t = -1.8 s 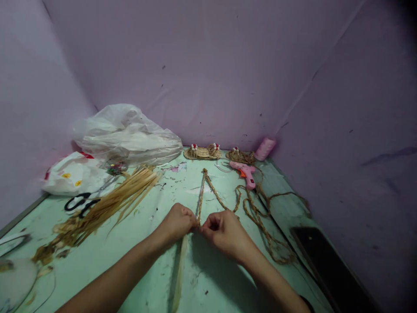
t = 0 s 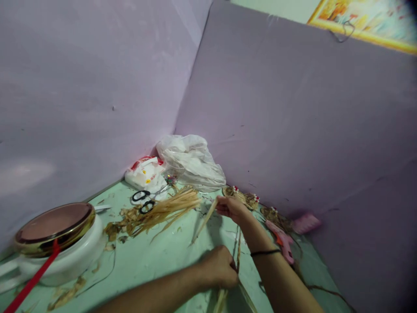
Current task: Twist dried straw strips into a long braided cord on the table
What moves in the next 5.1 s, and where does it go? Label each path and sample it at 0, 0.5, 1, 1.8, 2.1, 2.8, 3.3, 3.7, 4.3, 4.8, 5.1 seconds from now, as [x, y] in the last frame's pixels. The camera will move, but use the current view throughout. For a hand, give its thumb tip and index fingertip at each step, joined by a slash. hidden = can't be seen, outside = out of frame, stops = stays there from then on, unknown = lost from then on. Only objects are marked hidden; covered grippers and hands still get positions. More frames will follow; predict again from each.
braided straw cord: [238, 250] [244, 251] [245, 251] [247, 252] [246, 252] [245, 251] [244, 251] [247, 251] stops
dried straw strip: [206, 219] [262, 311] outside hidden hidden hidden hidden hidden hidden hidden hidden
left hand: [231, 283]/[235, 285] [238, 279]/[234, 282] [243, 278]/[238, 281] [244, 278]/[239, 285] [242, 277]/[240, 285] [235, 277]/[230, 285] [237, 301]/[233, 305] [248, 278]/[241, 283] [246, 277]/[240, 279] [250, 280]/[243, 286] [247, 279]/[242, 287]
right hand: [217, 198]/[218, 201] [257, 277]/[259, 284] [248, 280]/[241, 280] [246, 277]/[247, 278] [242, 279]/[244, 283] [242, 277]/[243, 281] [243, 279]/[241, 279] [242, 276]/[243, 280] [250, 276]/[247, 278] [248, 275]/[251, 279] [244, 276]/[248, 290]

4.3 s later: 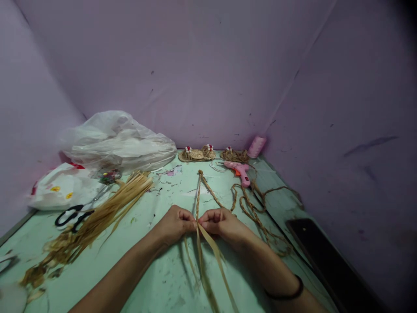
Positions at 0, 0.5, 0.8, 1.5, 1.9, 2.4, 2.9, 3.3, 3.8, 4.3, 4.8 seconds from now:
braided straw cord: [197, 203] [199, 203] [199, 203] [197, 205] [197, 207] [200, 208] [201, 212] [200, 210] stops
left hand: [198, 227]/[195, 231] [201, 228]/[199, 235] [199, 228]/[198, 236] [198, 250]/[202, 242] [204, 239]/[204, 241] [198, 236]/[197, 242] [198, 237]/[198, 245] [200, 236]/[200, 239] [197, 238]/[196, 244] [197, 255]/[200, 247] [203, 234]/[204, 245]
right hand: [199, 225]/[200, 226] [197, 225]/[202, 226] [199, 226]/[202, 236] [198, 230]/[198, 231] [196, 226]/[200, 231] [202, 235]/[202, 238] [205, 248]/[202, 254] [201, 247]/[200, 253] [199, 233]/[203, 237] stops

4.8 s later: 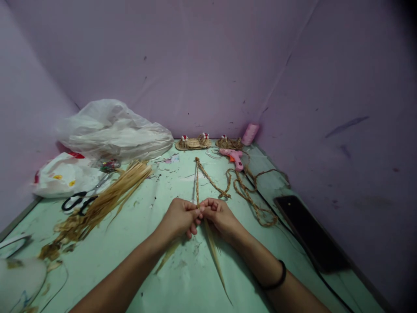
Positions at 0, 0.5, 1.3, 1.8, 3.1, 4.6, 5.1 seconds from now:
left hand: [201, 210]/[202, 219] [198, 216]/[196, 222] [198, 216]/[194, 222] [210, 235]/[208, 237] [200, 219]/[199, 220] [133, 175]/[134, 176] [158, 192]/[157, 192]
right hand: [198, 209]/[200, 210] [204, 220]/[204, 226] [199, 213]/[203, 216] [199, 211]/[202, 214] [198, 222]/[201, 230] [198, 214]/[200, 220] [198, 214]/[200, 219]

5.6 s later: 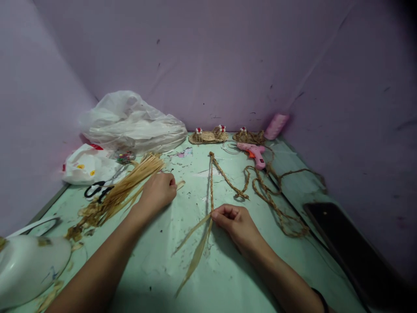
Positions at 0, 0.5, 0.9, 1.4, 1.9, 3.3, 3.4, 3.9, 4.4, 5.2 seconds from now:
dried straw strip: [158, 206] [166, 255] [186, 259] [196, 263] [222, 273] [225, 279] [223, 278] [221, 278] hidden hidden
left hand: [176, 186]/[173, 190] [196, 220]/[198, 223] [208, 215]/[201, 225] [214, 215]/[205, 218] [223, 214]/[210, 220] [217, 215]/[211, 220] [216, 215]/[212, 221] [215, 218]/[210, 222] [213, 219]/[214, 225] [213, 221]/[207, 227]
right hand: [210, 215]/[212, 219] [211, 214]/[213, 219] [211, 215]/[213, 218] [211, 215]/[213, 219] [214, 213]/[215, 216] [214, 219]/[218, 218] [213, 219]/[218, 217] [216, 219]/[217, 222] [216, 237]/[210, 237] [211, 217]/[215, 222]

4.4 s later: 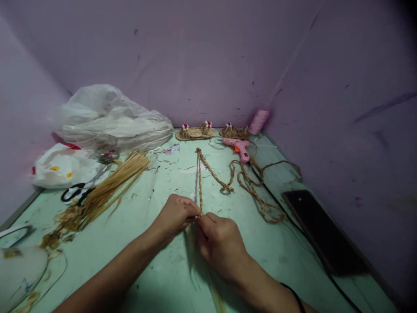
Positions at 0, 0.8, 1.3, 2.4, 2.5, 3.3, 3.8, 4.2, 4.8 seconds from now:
left hand: [199, 213]/[200, 219] [199, 215]/[194, 221] [199, 242]/[205, 232] [191, 217]/[191, 221] [192, 217]/[191, 221] [195, 216]/[194, 220] [192, 216]/[192, 219] [190, 219]/[192, 224] [191, 219]/[193, 223]
right hand: [203, 230]/[197, 231] [198, 211]/[201, 216] [196, 210]/[199, 215] [205, 229]/[207, 218] [211, 237]/[214, 224] [236, 252]/[238, 242] [195, 218]/[195, 220] [195, 220]/[199, 229] [200, 207]/[200, 207]

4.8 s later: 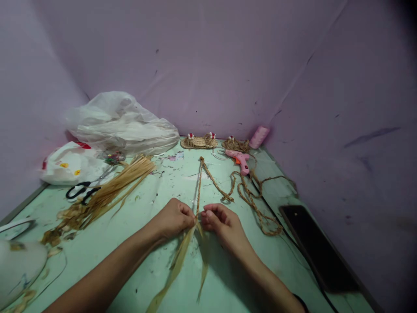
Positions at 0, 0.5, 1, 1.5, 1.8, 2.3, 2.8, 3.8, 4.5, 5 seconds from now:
left hand: [193, 225]/[195, 229] [191, 225]/[190, 232] [196, 255]/[203, 245] [206, 226]/[200, 231] [194, 228]/[196, 232] [194, 229]/[195, 236] [200, 229]/[195, 234] [198, 223]/[199, 225] [199, 235]/[192, 242] unknown
right hand: [203, 213]/[202, 214] [195, 222]/[199, 226] [195, 220]/[199, 225] [195, 224]/[198, 226] [202, 225]/[200, 230] [199, 239]/[196, 249] [197, 223]/[199, 228] [196, 223]/[199, 227] [198, 229]/[200, 229] [200, 228]/[201, 231]

